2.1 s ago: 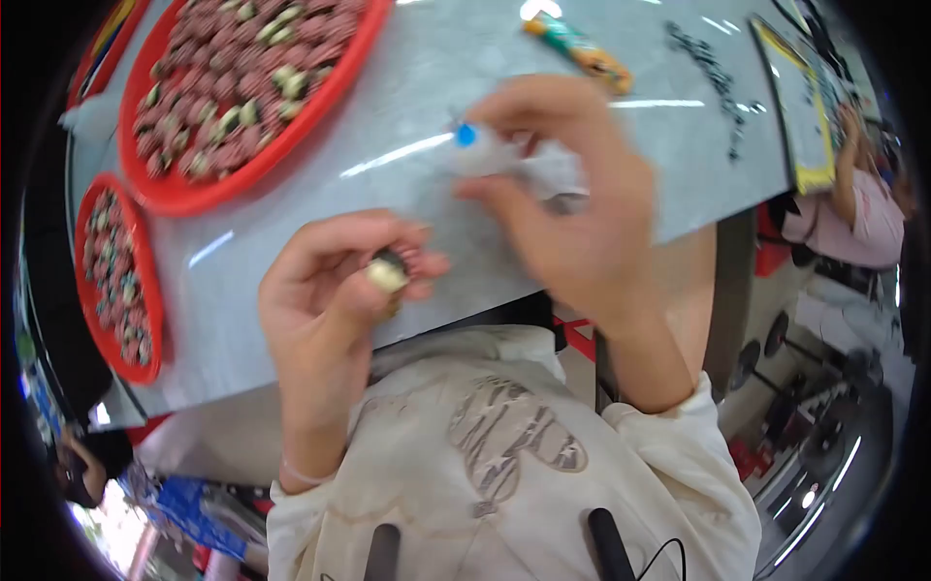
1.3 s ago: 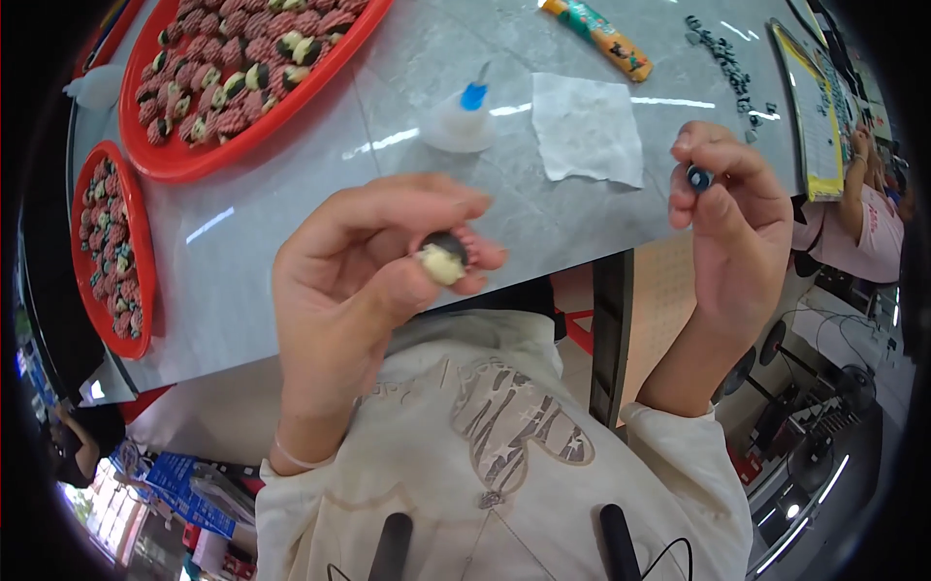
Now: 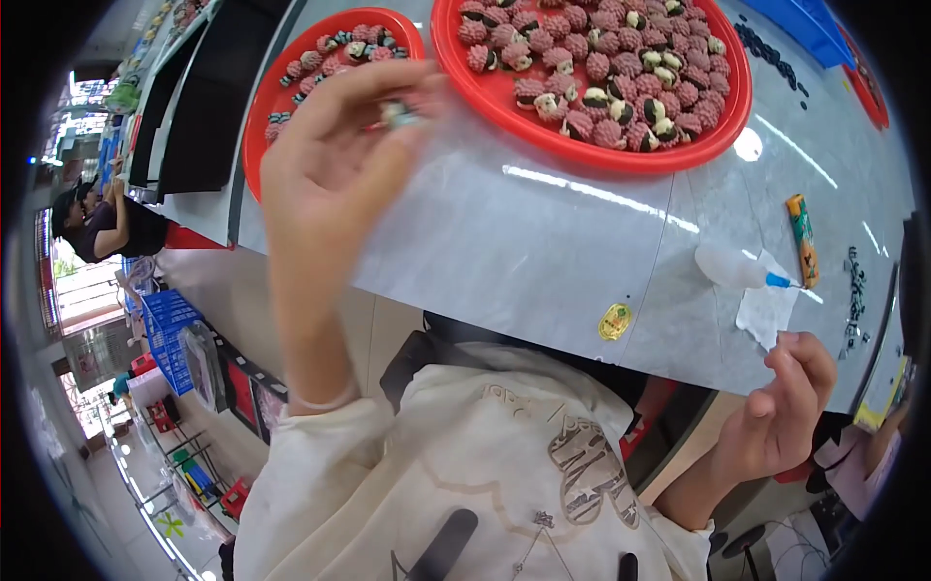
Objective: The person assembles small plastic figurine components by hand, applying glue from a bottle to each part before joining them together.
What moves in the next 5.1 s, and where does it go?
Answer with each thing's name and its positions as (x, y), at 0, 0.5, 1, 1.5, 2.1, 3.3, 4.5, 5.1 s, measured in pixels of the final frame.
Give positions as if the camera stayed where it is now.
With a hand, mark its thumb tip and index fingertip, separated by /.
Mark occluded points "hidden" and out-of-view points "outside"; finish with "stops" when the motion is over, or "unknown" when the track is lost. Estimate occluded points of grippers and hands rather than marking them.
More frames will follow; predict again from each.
glue bottle with blue needle tip: (730, 267) (730, 267) (730, 267) (808, 373) (803, 401) (732, 270) stops
figurine head with pink hat: hidden (502, 45) (547, 99) (687, 315) (692, 333) (670, 303) (721, 377) (714, 378)
left hand: (421, 126)/(420, 67) (493, 37)/(505, 26) (574, 129)/(590, 87) (687, 328)/(692, 277) (700, 346)/(702, 294) (673, 312)/(663, 271) (731, 390)/(718, 326) (712, 397)/(708, 343)
right hand: (756, 408)/(780, 351) (785, 354)/(790, 332) (754, 287)/(778, 246) (797, 413)/(827, 330) (799, 436)/(838, 357) (851, 322)/(857, 317) (735, 419)/(768, 390) (730, 391)/(750, 396)

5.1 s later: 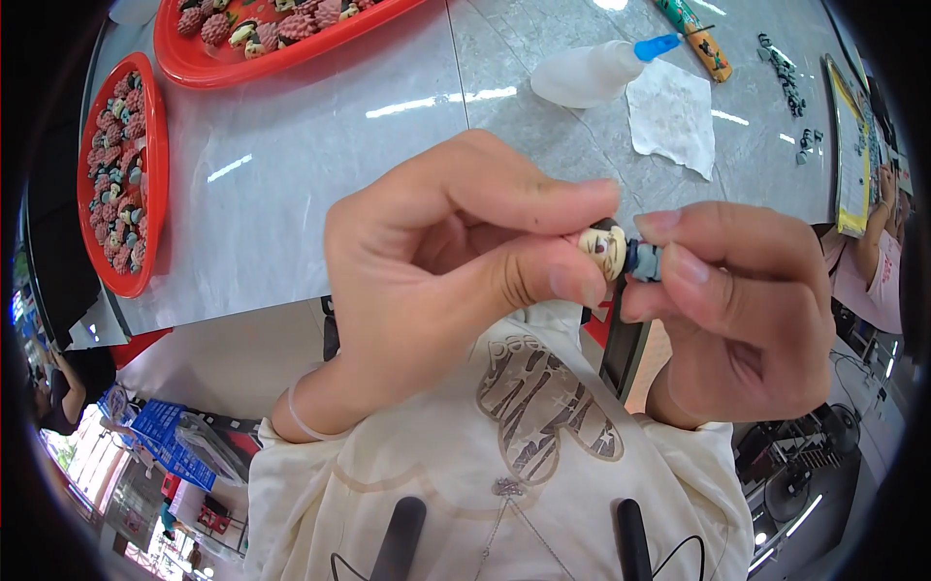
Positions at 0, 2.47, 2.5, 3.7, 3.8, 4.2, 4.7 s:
glue bottle with blue needle tip: (586, 76) (586, 76) (586, 76) (646, 46) (642, 41) (680, 49) (678, 58)
figurine head with pink hat: hidden hidden hidden (377, 204) (356, 215) (356, 184) (366, 165)
left hand: (602, 285)/(573, 198) outside outside (373, 228)/(368, 192) (351, 229)/(359, 190) (334, 198)/(346, 158) (356, 176)/(364, 134)
right hand: (646, 257)/(681, 258) (684, 165)/(686, 145) (683, 160)/(690, 134) (562, 86)/(611, 26) (566, 87)/(611, 28) (592, 85)/(626, 26) (613, 85)/(635, 32)

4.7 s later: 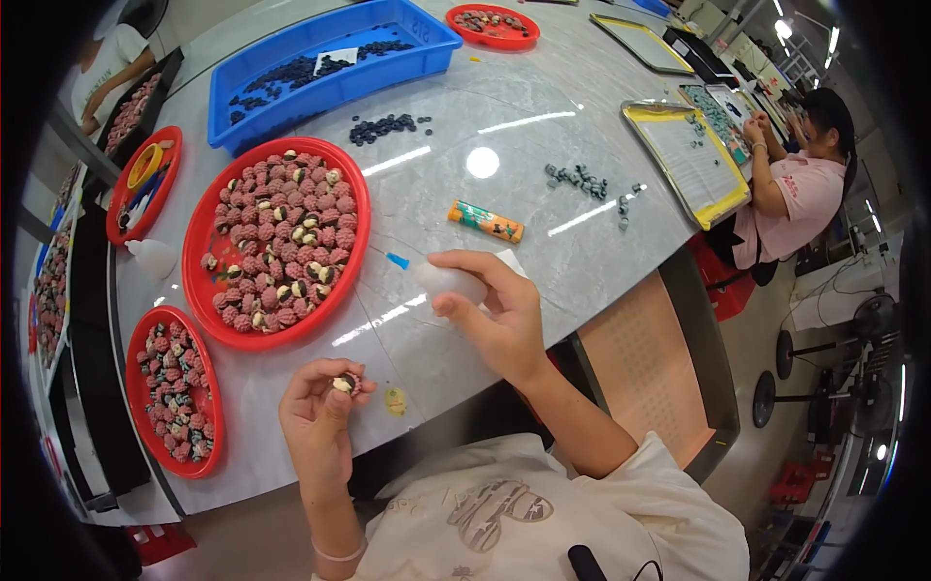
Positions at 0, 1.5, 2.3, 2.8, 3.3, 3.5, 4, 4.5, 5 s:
glue bottle with blue needle tip: (448, 283) (485, 291) (516, 311) (424, 275) (418, 285) stops
figurine head with pink hat: (346, 383) (383, 365) (381, 365) (379, 370) (385, 374) (385, 375) (386, 369) (392, 370) (398, 377)
small blue-grey figurine body: hidden hidden hidden hidden (602, 193) (600, 191) (539, 293) (482, 335) (413, 372)
left hand: (344, 389)/(341, 369) (373, 373)/(383, 333) (376, 372)/(383, 335) (372, 375)/(373, 351) (378, 376)/(375, 359) (378, 379)/(374, 358) (376, 378)/(379, 343) (385, 376)/(389, 339) (388, 385)/(394, 349)
right hand: (437, 306)/(443, 264) (556, 272)/(501, 249) (579, 296)/(540, 257) (443, 289)/(442, 247) (606, 196)/(607, 182) (603, 197)/(605, 180) (554, 291)/(526, 273) (500, 328)/(472, 313) (423, 390)/(419, 354)

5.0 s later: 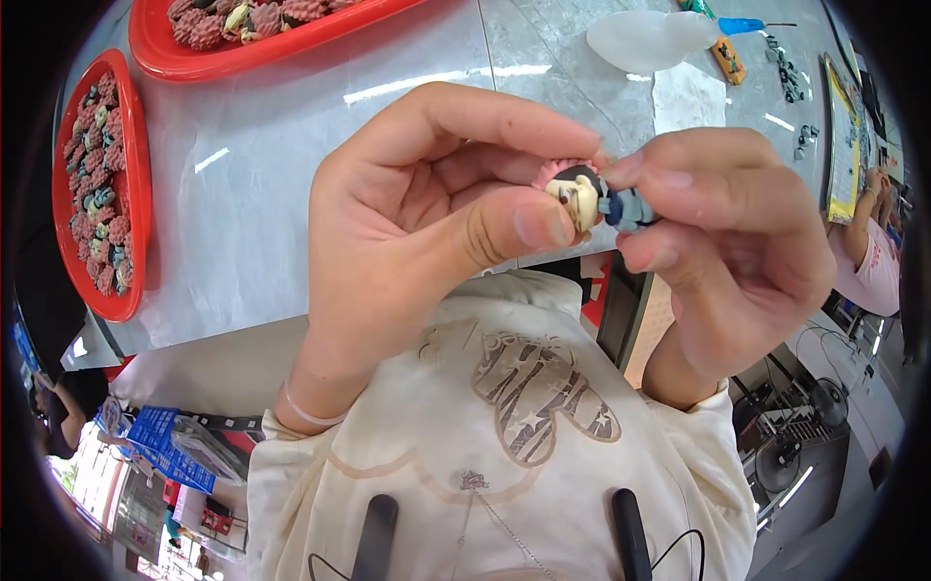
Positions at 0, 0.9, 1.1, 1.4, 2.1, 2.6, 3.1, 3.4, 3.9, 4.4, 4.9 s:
glue bottle with blue needle tip: (647, 39) (647, 39) (647, 39) (647, 39) (647, 39) (705, 105) (813, 189) (810, 211) (840, 191) (650, 54) (650, 54)
figurine head with pink hat: (573, 196) (86, 226) hidden hidden hidden hidden hidden hidden hidden hidden hidden
small blue-grey figurine body: (628, 209) (92, 214) hidden hidden hidden hidden hidden hidden hidden hidden hidden
figurine head with pink hat: hidden hidden hidden hidden outside (531, 165) (572, 165) (572, 159) (573, 157) (559, 168) (556, 185)
left hand: (587, 227)/(549, 122) (102, 200)/(94, 158) (73, 214)/(59, 185) (113, 151)/(93, 110) outside (542, 209)/(519, 105) (583, 172)/(560, 110) (588, 167)/(567, 108) (589, 167)/(566, 107) (557, 180)/(532, 131) (555, 201)/(539, 136)
right hand: (633, 261)/(670, 178) (739, 219)/(734, 157) (731, 178)/(725, 145) (714, 183)/(708, 164) (741, 178)/(739, 160) (674, 126)/(668, 58) (844, 239)/(800, 122) (824, 273)/(809, 144) (843, 242)/(842, 143) (691, 85)/(704, 41) (802, 127)/(800, 105)

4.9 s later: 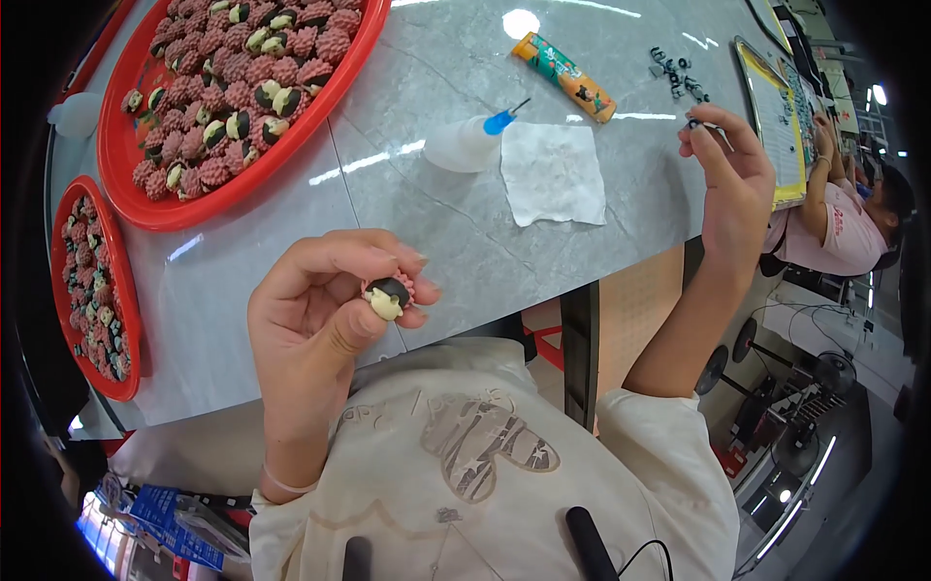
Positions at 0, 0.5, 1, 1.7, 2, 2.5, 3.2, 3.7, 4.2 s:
glue bottle with blue needle tip: (464, 144) (464, 144) (464, 144) (464, 144) (464, 144) (464, 144) (428, 176) (596, 261) (560, 285)
figurine head with pink hat: (388, 296) (405, 297) (415, 308) hidden hidden hidden hidden hidden hidden
small blue-grey figurine body: (694, 125) (509, 289) (449, 307) hidden hidden hidden hidden hidden hidden
figurine head with pink hat: hidden hidden hidden hidden hidden hidden (243, 280) (366, 297) (383, 291)
left hand: (378, 313)/(380, 256) (395, 317)/(400, 238) (411, 339)/(406, 259) (106, 331)/(84, 294) (102, 272)/(78, 241) (84, 229)/(87, 193) (237, 286)/(236, 245) (352, 325)/(366, 242) (374, 310)/(383, 239)
right hand: (699, 135)/(696, 112) (525, 313)/(533, 246) (448, 330)/(473, 295) (580, 285)/(575, 221) (576, 250)/(562, 213) (603, 228)/(590, 209) (466, 188)/(460, 139) (615, 323)/(617, 168) (634, 359)/(612, 200)

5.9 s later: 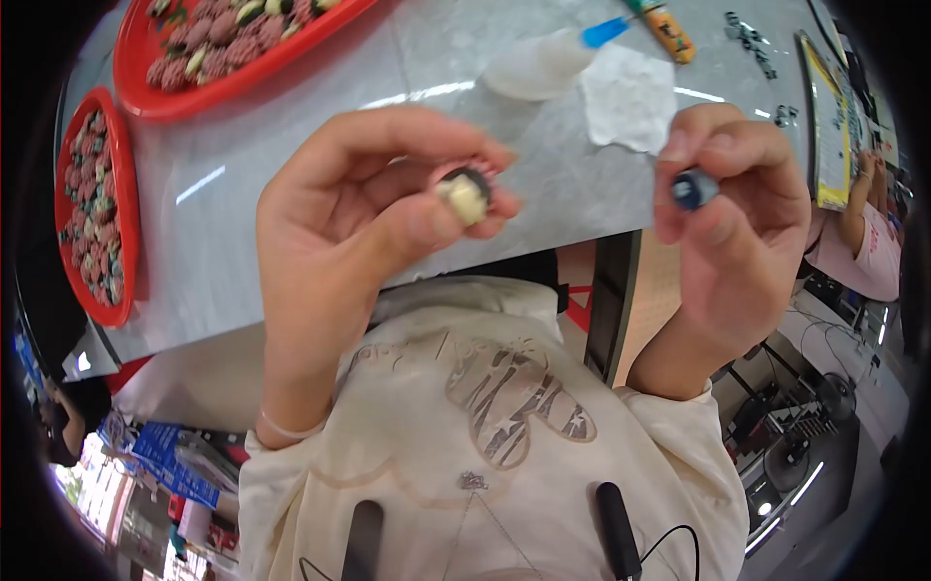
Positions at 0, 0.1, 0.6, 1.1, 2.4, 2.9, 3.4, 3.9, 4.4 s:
glue bottle with blue needle tip: (538, 65) (538, 65) (538, 65) (538, 65) (538, 65) (538, 65) (588, 105) (725, 136) (755, 137)
figurine head with pink hat: (464, 192) (471, 196) (475, 208) (153, 170) hidden hidden hidden hidden hidden
small blue-grey figurine body: (692, 189) (590, 212) (501, 212) (177, 162) hidden hidden hidden hidden hidden
figurine head with pink hat: hidden hidden hidden hidden hidden (134, 45) (320, 162) (377, 193) (419, 198)
left hand: (455, 199)/(444, 135) (463, 212)/(452, 137) (464, 238)/(457, 152) (140, 190)/(161, 118) (179, 33)/outside (135, 28)/(163, 5) (237, 156)/(328, 108) (395, 190)/(388, 143) (419, 221)/(400, 154)
right hand: (720, 214)/(704, 142) (629, 236)/(631, 151) (514, 225)/(517, 200) (574, 317)/(588, 159) (674, 179)/(660, 155) (687, 141)/(679, 115) (604, 125)/(592, 55) (743, 175)/(728, 91) (781, 177)/(726, 103)

